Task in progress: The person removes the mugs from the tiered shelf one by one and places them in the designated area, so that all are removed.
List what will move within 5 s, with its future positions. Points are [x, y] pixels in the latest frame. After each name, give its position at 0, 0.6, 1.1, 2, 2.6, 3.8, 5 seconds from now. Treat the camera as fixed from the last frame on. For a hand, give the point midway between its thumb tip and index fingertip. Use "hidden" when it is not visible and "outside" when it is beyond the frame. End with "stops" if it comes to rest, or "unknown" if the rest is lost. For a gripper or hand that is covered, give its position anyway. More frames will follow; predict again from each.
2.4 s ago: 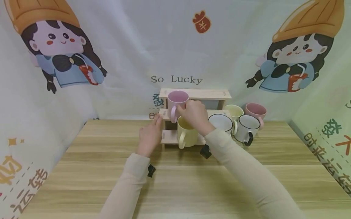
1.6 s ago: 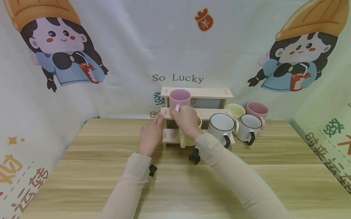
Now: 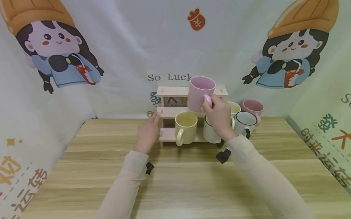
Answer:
light pink mug: [201, 94] [228, 97] [248, 104] [278, 116] [274, 124] [268, 127] [269, 126]
right hand: [201, 103] [226, 108] [244, 114] [273, 125] [268, 130] [262, 134] [253, 133]

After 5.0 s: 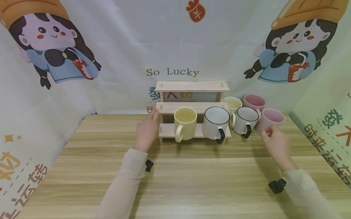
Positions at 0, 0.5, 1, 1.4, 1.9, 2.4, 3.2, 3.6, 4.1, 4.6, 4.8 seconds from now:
large white mug with black rim and handle: [216, 123] [216, 123] [216, 123] [216, 123] [216, 123] [221, 125] [243, 128] [248, 130] [245, 136] stops
right hand: [254, 130] [242, 132] [229, 131] [218, 132] [213, 132] [220, 133] [241, 138] [246, 140] [244, 141] [242, 142] [241, 143]

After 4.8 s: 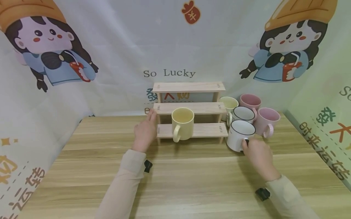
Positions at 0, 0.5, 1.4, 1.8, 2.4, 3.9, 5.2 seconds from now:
large yellow mug: [183, 123] [183, 123] [183, 123] [183, 123] [184, 123] [197, 129] [271, 128]
right hand: [238, 142] [235, 143] [198, 136] [180, 136] [176, 136] [200, 133] [271, 139]

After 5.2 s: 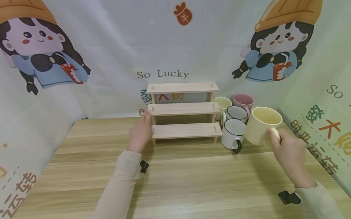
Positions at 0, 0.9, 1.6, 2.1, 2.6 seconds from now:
large yellow mug: [263, 126] [260, 137] [259, 138] [259, 133] [258, 132]
right hand: [263, 137] [260, 140] [259, 141] [257, 138] [254, 140]

